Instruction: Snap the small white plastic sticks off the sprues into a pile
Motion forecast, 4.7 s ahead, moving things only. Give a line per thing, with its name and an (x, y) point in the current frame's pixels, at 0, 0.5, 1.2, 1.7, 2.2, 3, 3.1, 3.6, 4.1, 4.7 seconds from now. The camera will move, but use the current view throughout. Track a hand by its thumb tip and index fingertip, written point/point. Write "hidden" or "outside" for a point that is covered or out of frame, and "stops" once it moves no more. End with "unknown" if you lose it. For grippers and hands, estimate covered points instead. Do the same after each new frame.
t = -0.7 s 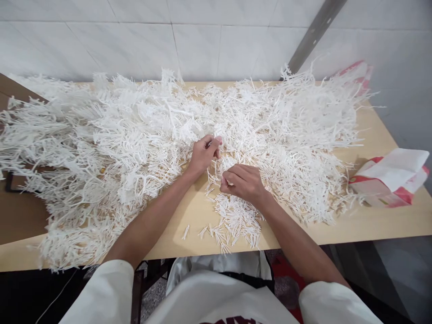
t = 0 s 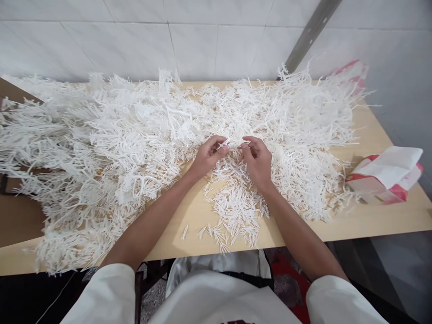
small white plastic sprue: (233, 144) (239, 143) (261, 141) hidden hidden hidden hidden hidden hidden hidden
branched white plastic sprue with sticks: hidden hidden hidden (211, 134) (215, 160) (201, 133) (201, 135) (210, 151) (214, 161) (216, 142)
bushy white plastic sprue: hidden hidden hidden hidden hidden hidden hidden hidden (248, 148) (283, 163)
left hand: (230, 147)/(227, 145) (240, 158)/(231, 155) (227, 150)/(229, 146) (215, 136)/(214, 141) (206, 139)/(212, 145) (205, 130)/(212, 139) (205, 131)/(213, 140) (215, 139)/(221, 146) (230, 149)/(227, 142) (217, 141)/(219, 135)
right hand: (242, 145)/(242, 140) (241, 148)/(237, 137) (261, 139)/(256, 128) (232, 157)/(234, 143) (274, 133)/(273, 127) (280, 131)/(260, 135) (264, 136)/(252, 136) (240, 149)/(240, 143) (237, 151)/(239, 148) (298, 125)/(297, 129)

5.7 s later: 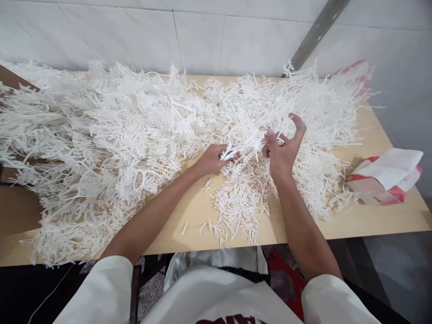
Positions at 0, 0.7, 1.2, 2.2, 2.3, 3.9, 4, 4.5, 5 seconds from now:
branched white plastic sprue with sticks: hidden (224, 144) (224, 148) (234, 152) (235, 154) (227, 146) (227, 148) (233, 151) (229, 151)
right hand: (268, 134)/(288, 114) (240, 148)/(237, 142) (245, 143)/(243, 142) (238, 151)/(240, 158) (239, 152)/(242, 159) (237, 152)/(232, 147) (238, 153)/(233, 148) (240, 157)/(240, 160) (240, 155)/(243, 161)

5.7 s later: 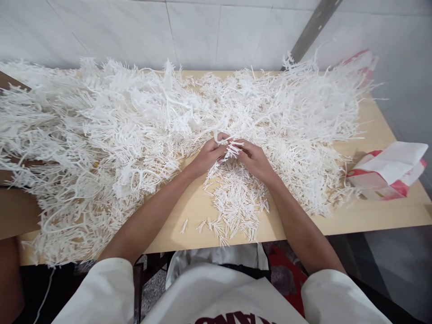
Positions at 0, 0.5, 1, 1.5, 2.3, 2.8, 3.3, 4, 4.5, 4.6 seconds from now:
branched white plastic sprue with sticks: (227, 145) (228, 146) (230, 144) (229, 146) (231, 149) (219, 143) (220, 141) (236, 148) (231, 145) (232, 145)
left hand: (232, 144)/(232, 146) (233, 152)/(224, 161) (232, 145)/(229, 149) (231, 149)/(227, 150) (235, 152)/(232, 145) (228, 140)/(228, 142) (236, 147)/(230, 146) (237, 153)/(229, 158) (240, 149)/(233, 154) (241, 148)/(232, 153)
right hand: (234, 149)/(228, 148) (234, 159)/(237, 158) (234, 154)/(230, 148) (236, 156)/(237, 161) (233, 149)/(233, 147) (235, 148)/(229, 140) (234, 148)/(233, 148) (237, 149)/(238, 151) (241, 141)/(241, 148) (242, 140)/(239, 145)

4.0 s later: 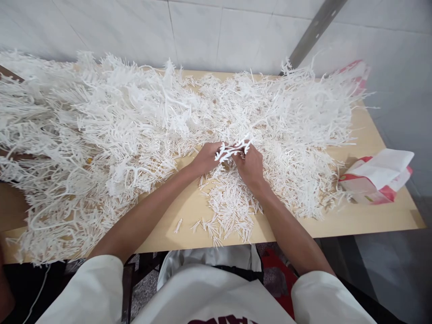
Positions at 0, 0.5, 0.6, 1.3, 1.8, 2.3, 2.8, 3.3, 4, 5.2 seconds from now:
branched white plastic sprue with sticks: (233, 149) (227, 146) (228, 146) (232, 151) (223, 149) (228, 143) (226, 147) (225, 146) (231, 150) (218, 141)
left hand: (233, 154)/(225, 159) (236, 150)/(230, 155) (237, 149)/(228, 154) (231, 155)/(230, 155) (235, 153)/(232, 156) (231, 149)/(226, 148) (233, 153)/(228, 156) (232, 150)/(227, 152) (231, 153)/(227, 156) (228, 141)/(229, 144)
right hand: (233, 150)/(235, 152) (238, 143)/(237, 149) (239, 141)/(236, 146) (233, 148)/(233, 154) (242, 137)/(235, 147) (238, 145)/(236, 143) (238, 140)/(237, 149) (232, 148)/(227, 146) (232, 148)/(234, 154) (235, 144)/(232, 142)

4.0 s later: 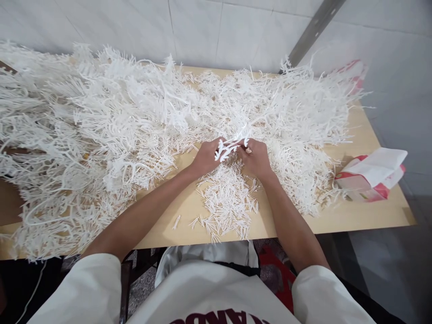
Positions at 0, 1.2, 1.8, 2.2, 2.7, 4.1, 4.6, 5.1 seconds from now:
branched white plastic sprue with sticks: (230, 147) (218, 138) (220, 140) (219, 144) (233, 144) (221, 141) stops
left hand: (230, 150)/(226, 153) (227, 138)/(228, 140) (232, 147)/(231, 147) (233, 152)/(230, 152) (231, 152)/(228, 154) (230, 143)/(225, 148) (233, 144)/(227, 149) (232, 142)/(224, 151)
right hand: (231, 144)/(233, 151) (234, 140)/(231, 138) (233, 142)/(230, 134) (231, 143)/(233, 145) (237, 138)/(232, 149) (230, 145)/(234, 156) (227, 152)/(232, 156) (227, 150)/(235, 158)

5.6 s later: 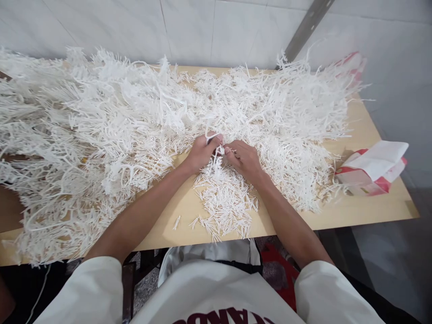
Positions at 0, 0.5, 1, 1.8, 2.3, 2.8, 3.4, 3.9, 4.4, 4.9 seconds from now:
left hand: (224, 136)/(219, 147) (227, 139)/(221, 147) (230, 139)/(223, 149) (226, 136)/(222, 146) (225, 137)/(223, 145) (231, 140)/(225, 143) (231, 143)/(231, 149) (229, 140)/(223, 151) (215, 128)/(224, 135) (234, 150)/(228, 144)
right hand: (226, 149)/(223, 155) (222, 149)/(224, 155) (229, 144)/(235, 158) (224, 149)/(224, 149) (222, 151)/(222, 150) (232, 139)/(236, 136) (257, 128)/(253, 126) (229, 144)/(230, 150) (231, 141)/(225, 144) (237, 136)/(233, 140)

